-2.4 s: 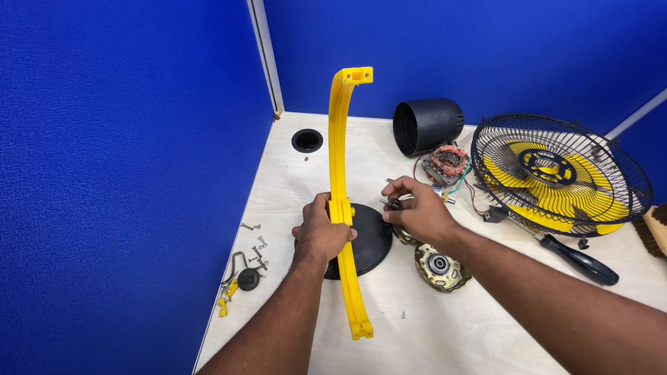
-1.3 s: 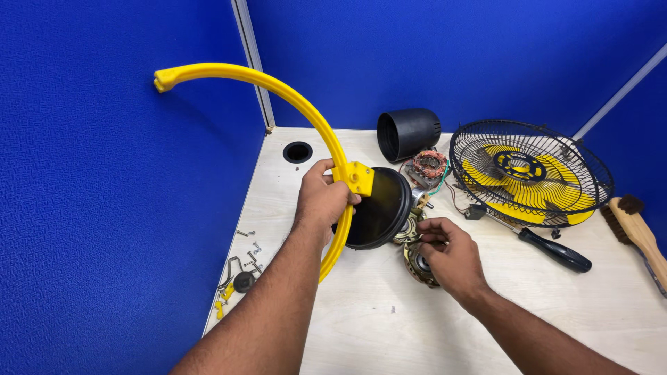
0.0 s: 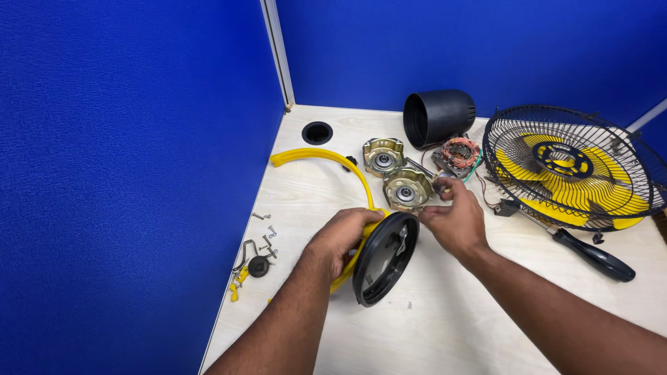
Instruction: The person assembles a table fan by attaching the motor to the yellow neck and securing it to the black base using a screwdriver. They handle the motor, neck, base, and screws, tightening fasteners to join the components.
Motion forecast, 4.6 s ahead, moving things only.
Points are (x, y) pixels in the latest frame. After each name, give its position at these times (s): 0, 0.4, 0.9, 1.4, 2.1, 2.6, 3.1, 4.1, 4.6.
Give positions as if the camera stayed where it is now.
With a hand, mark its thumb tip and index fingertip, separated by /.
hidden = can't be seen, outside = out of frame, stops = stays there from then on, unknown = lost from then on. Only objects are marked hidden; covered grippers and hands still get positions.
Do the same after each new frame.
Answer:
yellow curved fan neck with black base: (375, 234) (383, 227) (382, 221) (394, 207) (416, 211) (421, 212) (418, 211) (409, 208) (407, 207)
black-handled screwdriver: (575, 245) (565, 237) (562, 250) (561, 225) (522, 153) (506, 159) (491, 156) (481, 153) (476, 144)
left hand: (380, 214)/(385, 222) (386, 201)/(395, 217) (384, 197)/(392, 213) (403, 203)/(398, 200) (425, 215)/(394, 184) (437, 211)/(405, 188) (431, 212)/(403, 191) (423, 208)/(398, 191) (426, 207)/(399, 192)
right hand: (417, 214)/(438, 180) (550, 253)/(566, 236) (575, 294)/(593, 258) (572, 243)/(594, 221) (567, 131)/(570, 116) (509, 149)/(537, 123) (503, 156)/(508, 103) (489, 143)/(479, 91) (502, 126)/(500, 70)

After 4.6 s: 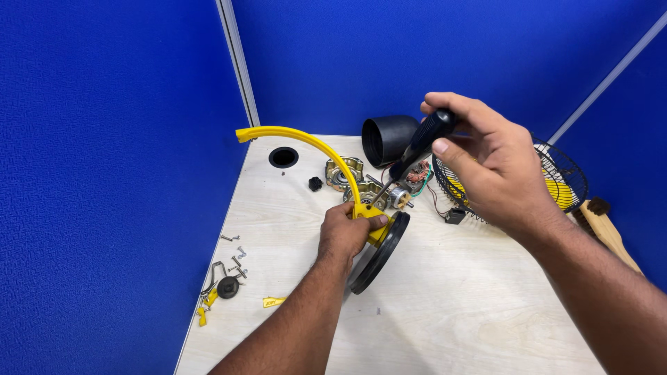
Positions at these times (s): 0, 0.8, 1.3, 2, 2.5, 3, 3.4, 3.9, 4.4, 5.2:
left hand: (387, 220)/(363, 209) (391, 222)/(359, 208) (385, 220)/(362, 209) (389, 223)/(361, 211) (386, 223)/(358, 211) (388, 224)/(360, 210) (386, 223)/(361, 211) (383, 222)/(362, 214) (374, 230)/(352, 211) (374, 235)/(353, 206)
right hand: (434, 143)/(427, 99) (441, 130)/(437, 100) (440, 134)/(439, 101) (444, 129)/(438, 92) (435, 130)/(437, 98) (429, 125)/(446, 90) (434, 122)/(453, 92) (426, 129)/(450, 99) (427, 140)/(448, 97) (419, 143)/(428, 94)

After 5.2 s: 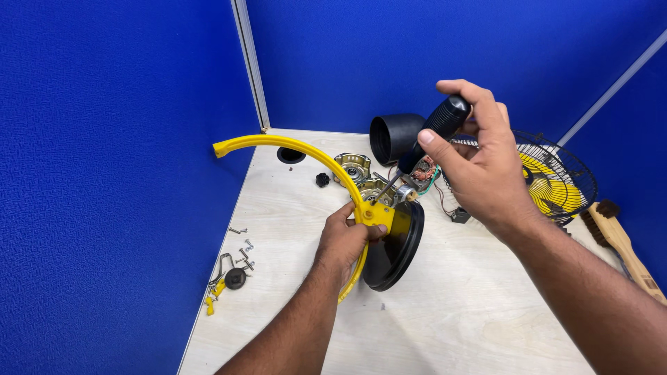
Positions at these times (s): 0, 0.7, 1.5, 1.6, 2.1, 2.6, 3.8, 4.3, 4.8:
black-handled screwdriver: (420, 149) (437, 147) (434, 172) (430, 172) (424, 175) (425, 174) (411, 169) stops
right hand: (430, 138)/(440, 90) (447, 133)/(469, 110) (428, 164)/(460, 133) (419, 168)/(454, 136) (426, 177)/(433, 125) (424, 168)/(425, 119) (431, 144)/(418, 109) (424, 156)/(412, 117) (424, 142)/(420, 114)

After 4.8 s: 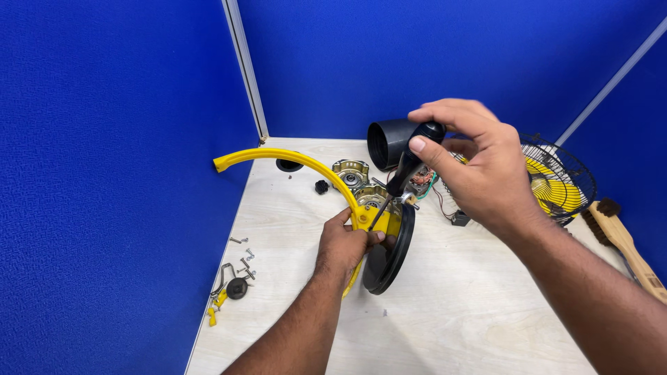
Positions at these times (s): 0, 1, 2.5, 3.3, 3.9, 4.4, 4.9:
black-handled screwdriver: (405, 172) (398, 168) (395, 170) (392, 167) (403, 171) (408, 167) (436, 160)
right hand: (418, 149)/(413, 122) (410, 138)/(400, 118) (396, 137)/(415, 123) (408, 147)/(411, 121) (430, 153)/(426, 120) (421, 157)/(429, 104) (449, 144)/(464, 101)

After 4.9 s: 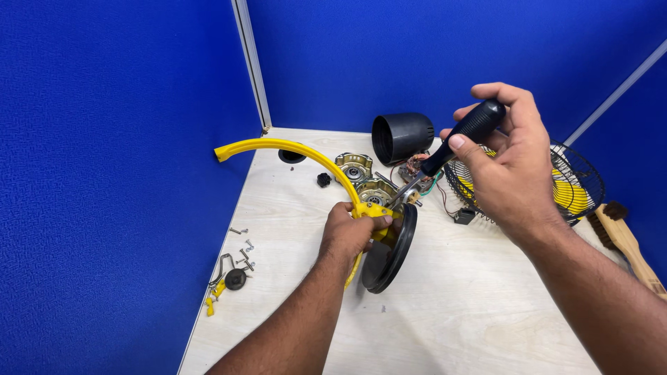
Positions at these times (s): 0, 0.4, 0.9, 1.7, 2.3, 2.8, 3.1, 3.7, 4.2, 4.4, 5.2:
black-handled screwdriver: (443, 155) (440, 163) (436, 166) (424, 156) (419, 151) (422, 152) (415, 150) (417, 152) (419, 152) (422, 153) (426, 151)
right hand: (458, 139)/(476, 94) (453, 145)/(472, 102) (432, 146)/(470, 111) (428, 136)/(430, 92) (440, 126)/(431, 97) (443, 123)/(445, 100) (434, 114)/(446, 107) (429, 118)/(441, 104) (447, 117)/(434, 91) (434, 125)/(432, 105) (440, 130)/(439, 96)

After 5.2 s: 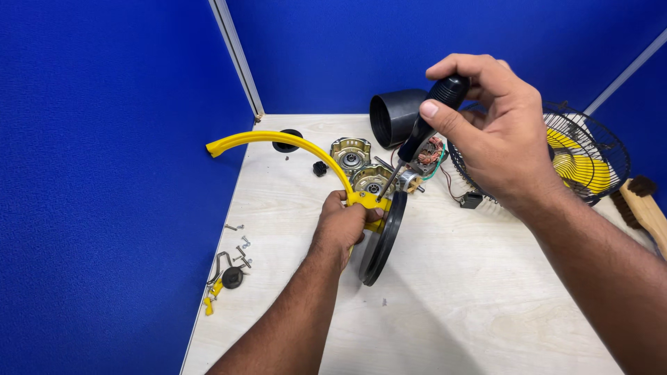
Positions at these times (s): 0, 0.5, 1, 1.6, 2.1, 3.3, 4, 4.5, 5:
yellow curved fan neck with black base: (368, 205) (366, 209) (368, 208) (369, 208) (369, 211) (398, 203) stops
black-handled screwdriver: (418, 138) (424, 138) (437, 140) (437, 145) (480, 194) hidden hidden hidden hidden
left hand: (378, 214)/(352, 197) (378, 217)/(348, 200) (380, 218)/(350, 197) (380, 218)/(351, 197) (377, 215)/(355, 198) (387, 183)/(381, 184) (386, 187)/(377, 188) stops
right hand: (432, 112)/(431, 74) (446, 111)/(457, 61) (451, 121)/(463, 69) (451, 128)/(450, 92) (522, 187)/(527, 176) (405, 221)/(413, 199) (404, 225)/(411, 205) (412, 232)/(414, 218) (399, 227)/(414, 216)

